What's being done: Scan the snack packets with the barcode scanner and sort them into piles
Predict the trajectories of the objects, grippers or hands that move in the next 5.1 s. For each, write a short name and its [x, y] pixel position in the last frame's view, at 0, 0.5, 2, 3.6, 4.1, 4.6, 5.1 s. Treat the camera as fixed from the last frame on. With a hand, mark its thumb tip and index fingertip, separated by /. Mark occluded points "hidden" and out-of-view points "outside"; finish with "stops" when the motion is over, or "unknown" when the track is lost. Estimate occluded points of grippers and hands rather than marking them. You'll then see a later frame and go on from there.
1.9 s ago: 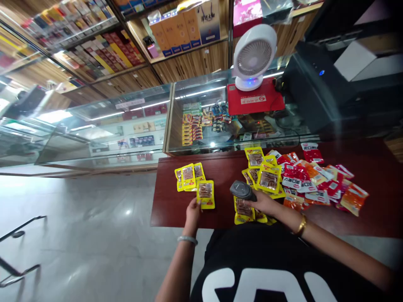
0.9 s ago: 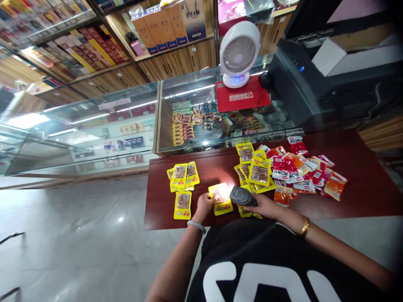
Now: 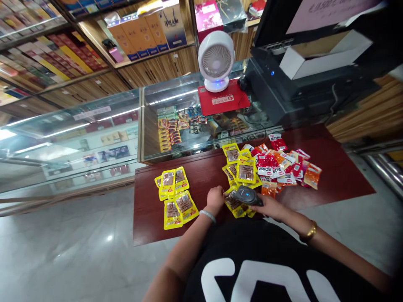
dark handheld barcode scanner: [247, 196] [235, 201] [238, 190] [246, 174] [233, 182] [248, 186] [248, 184]
yellow snack packet: [234, 201] [212, 206] [178, 202] stops
yellow snack packet: [231, 172] [231, 172] hidden [195, 176] stops
yellow snack packet: [232, 154] [232, 154] [232, 154] hidden [210, 163] [182, 174] [182, 174]
left hand: [226, 194]/[223, 193] [201, 200]/[200, 200] unknown
right hand: [249, 207]/[248, 202] [239, 214]/[233, 201] [239, 201]/[236, 193] [244, 183]/[244, 178] [233, 192]/[232, 185] [247, 195]/[246, 189] [247, 193]/[246, 187]

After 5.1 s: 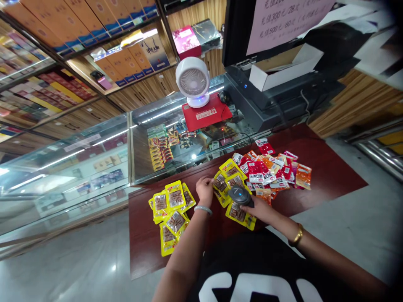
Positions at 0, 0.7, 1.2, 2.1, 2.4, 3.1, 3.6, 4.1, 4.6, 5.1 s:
dark handheld barcode scanner: [241, 196] [221, 203] [235, 201] [230, 206] [243, 206] [239, 198] [244, 197] [254, 196] [251, 197] [236, 203]
yellow snack packet: [220, 184] [194, 207] [191, 205] [191, 205] [191, 205] [191, 205] hidden hidden hidden hidden
yellow snack packet: [224, 196] [224, 196] [217, 192] [184, 211] [184, 210] [184, 210] hidden hidden hidden hidden
yellow snack packet: [236, 182] [236, 182] [236, 182] [236, 182] [236, 182] [222, 194] [199, 208] [185, 200] stops
yellow snack packet: [231, 170] [231, 170] [231, 170] [231, 170] [231, 170] [231, 170] [231, 170] [237, 176] [235, 180] [212, 188]
left hand: [212, 180]/[213, 181] [184, 199]/[185, 199] [212, 187]/[209, 187] [177, 206]/[173, 203] [221, 190]/[215, 184] [216, 196]/[211, 192] [199, 191]/[191, 185] [227, 173]/[222, 171] [233, 180]/[224, 172] [209, 188]/[201, 185]
right hand: [240, 207]/[240, 199] [224, 215]/[222, 206] [235, 213]/[235, 204] [232, 220]/[229, 209] [243, 218]/[241, 209] [240, 210]/[238, 202] [244, 208]/[243, 202] [253, 206]/[251, 201] [251, 207]/[249, 202] [238, 216]/[236, 207]

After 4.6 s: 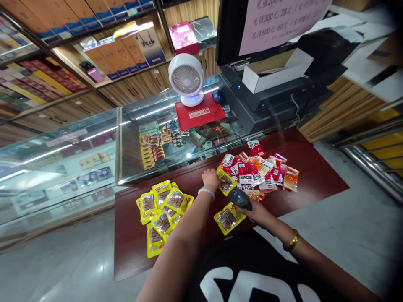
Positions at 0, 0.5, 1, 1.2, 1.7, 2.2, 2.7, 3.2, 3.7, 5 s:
dark handheld barcode scanner: [240, 199] [225, 205] [237, 199] [238, 202] [227, 214] [213, 220] [222, 217] [252, 195] [266, 183] [249, 195]
yellow snack packet: [225, 181] [203, 189] [175, 192] stops
yellow snack packet: [229, 218] [229, 218] [229, 218] [234, 220] [210, 199] [189, 207] [169, 214] stops
red snack packet: hidden hidden hidden hidden hidden hidden hidden hidden [234, 170] [206, 188]
left hand: [224, 181]/[215, 174] [198, 189]/[191, 186] [207, 206]/[204, 197] [234, 217]/[233, 204] [209, 196]/[203, 197] [183, 205]/[177, 208] [168, 216]/[161, 218] [223, 186]/[219, 183] [244, 180]/[238, 177] unknown
right hand: [239, 209]/[238, 204] [226, 218]/[225, 209] [236, 210]/[236, 204] [238, 212]/[239, 209] [229, 227]/[227, 216] [214, 235]/[212, 222] [221, 232]/[222, 220] [251, 207]/[249, 198] [267, 193]/[262, 185] [249, 207]/[246, 198]

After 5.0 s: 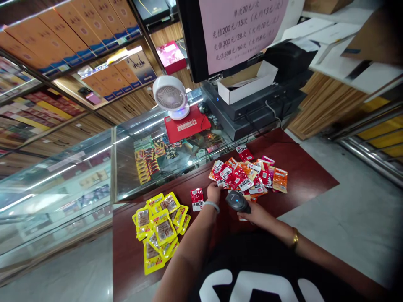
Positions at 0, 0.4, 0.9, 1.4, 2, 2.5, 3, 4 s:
dark handheld barcode scanner: [238, 201] [230, 201] [227, 203] [244, 201] [234, 205] [235, 208] [242, 200] [225, 199]
red snack packet: hidden [215, 199] [201, 202] [205, 194] [205, 194] [205, 194] [205, 194] hidden
red snack packet: [228, 174] [228, 174] [228, 174] [227, 173] [211, 193] [188, 199] stops
orange snack packet: hidden [215, 175] [215, 175] [215, 175] [215, 175] [215, 175] [216, 173] [201, 199]
right hand: [238, 214]/[236, 205] [230, 212]/[228, 203] [229, 215]/[226, 204] [243, 211]/[242, 203] [234, 217]/[231, 208] [237, 221]/[233, 210] [241, 213]/[241, 205] [226, 210]/[225, 201]

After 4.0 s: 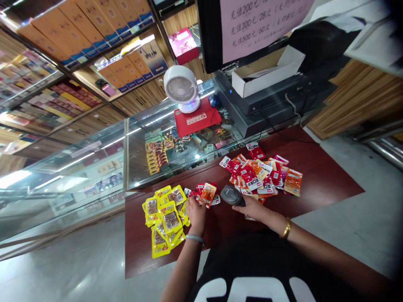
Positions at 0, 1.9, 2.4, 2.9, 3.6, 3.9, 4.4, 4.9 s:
dark handheld barcode scanner: [232, 196] [256, 197] [261, 197] [265, 198] [241, 207] [255, 207] [266, 204] [237, 203]
orange snack packet: [208, 194] [206, 203] [206, 203] [206, 203] hidden hidden hidden hidden
red snack packet: hidden [244, 174] [249, 171] [246, 173] [207, 191] stops
orange snack packet: hidden hidden hidden hidden [240, 177] [240, 177] [246, 180] [221, 196]
left hand: [205, 201]/[199, 197] [242, 181]/[241, 185] [255, 179]/[243, 176] [253, 183]/[247, 184] [209, 200]/[204, 196] [236, 190]/[233, 180] [244, 190]/[238, 181] [224, 205]/[217, 201]
right hand: [233, 207]/[231, 198] [254, 207]/[253, 200] [259, 206]/[258, 200] [262, 207]/[261, 201] [242, 219]/[239, 208] [253, 219]/[252, 209] [263, 214]/[262, 205] [237, 216]/[235, 206]

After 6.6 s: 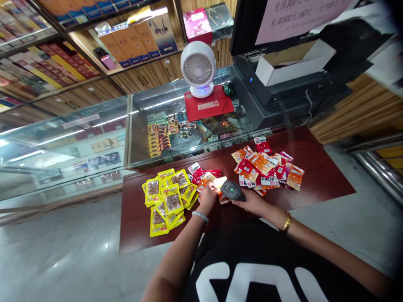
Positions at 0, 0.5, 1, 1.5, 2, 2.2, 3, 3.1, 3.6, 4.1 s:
dark handheld barcode scanner: [232, 191] [246, 190] [255, 192] [256, 192] [255, 193] [252, 194] [245, 191] [250, 191] [253, 187] [241, 188]
orange snack packet: [228, 181] [211, 174] [211, 174] [211, 174] [211, 174] [211, 174] hidden hidden hidden hidden
orange snack packet: hidden hidden [245, 176] [241, 180] [234, 181] [230, 179] [201, 175] stops
orange snack packet: [241, 154] [241, 154] [241, 154] [241, 154] [241, 154] [241, 154] [241, 154] [241, 154] [240, 158] [217, 170]
right hand: [232, 203]/[230, 195] [245, 199]/[243, 190] [253, 201]/[251, 192] [254, 202]/[253, 194] [253, 202]/[252, 195] [249, 203]/[247, 193] [245, 203]/[243, 194] [249, 202]/[246, 194] [251, 197]/[250, 188] [241, 198]/[239, 188]

